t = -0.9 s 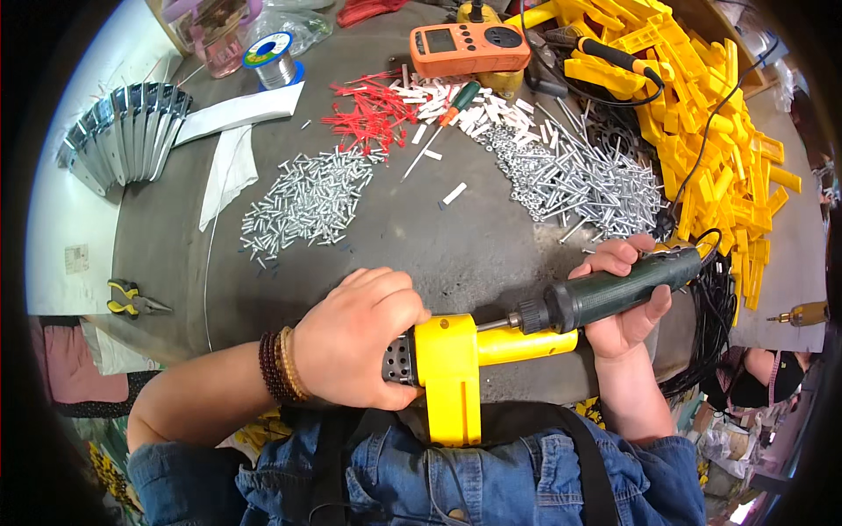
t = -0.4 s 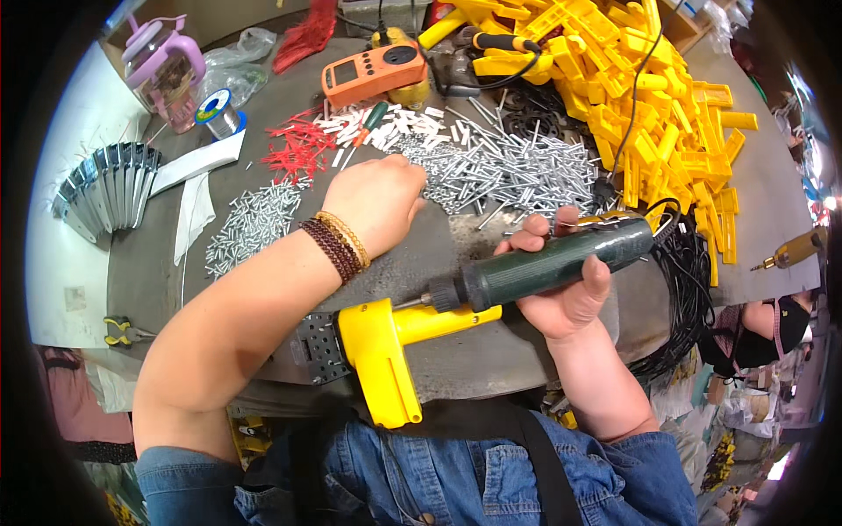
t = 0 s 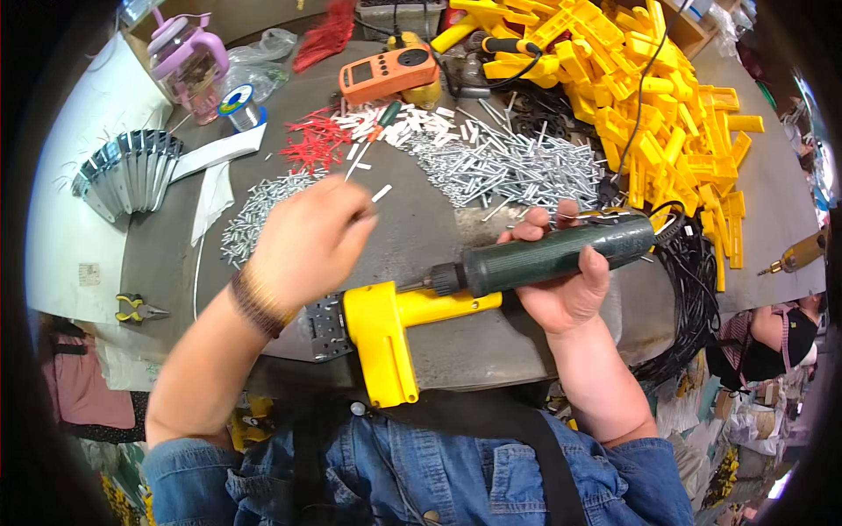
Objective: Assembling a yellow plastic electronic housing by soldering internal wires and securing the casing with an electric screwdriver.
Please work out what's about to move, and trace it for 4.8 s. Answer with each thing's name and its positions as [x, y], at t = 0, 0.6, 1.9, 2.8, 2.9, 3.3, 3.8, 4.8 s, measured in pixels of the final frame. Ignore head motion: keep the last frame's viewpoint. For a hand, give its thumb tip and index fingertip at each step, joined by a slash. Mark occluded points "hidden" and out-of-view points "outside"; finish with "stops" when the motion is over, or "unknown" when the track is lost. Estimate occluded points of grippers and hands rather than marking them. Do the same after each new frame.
dark green electric screwdriver: [546, 258] [543, 259] [542, 260] [543, 259] [544, 259] [540, 258] [566, 294] [556, 320]
yellow and black pliers: [137, 310] [137, 310] [137, 310] [137, 310] [137, 310] [137, 310] [144, 312] [230, 305]
left hand: [363, 228]/[358, 221] [328, 316]/[321, 310] [330, 320]/[326, 308] [333, 319]/[331, 305] [332, 319]/[333, 304] [330, 317]/[332, 307] [142, 293]/[129, 310] [210, 274]/[259, 199]
right hand: [590, 259]/[571, 202] [603, 264]/[578, 208] [601, 267]/[579, 208] [601, 267]/[580, 207] [601, 267]/[581, 207] [604, 278]/[585, 208] [627, 335]/[642, 266] [612, 338]/[608, 272]

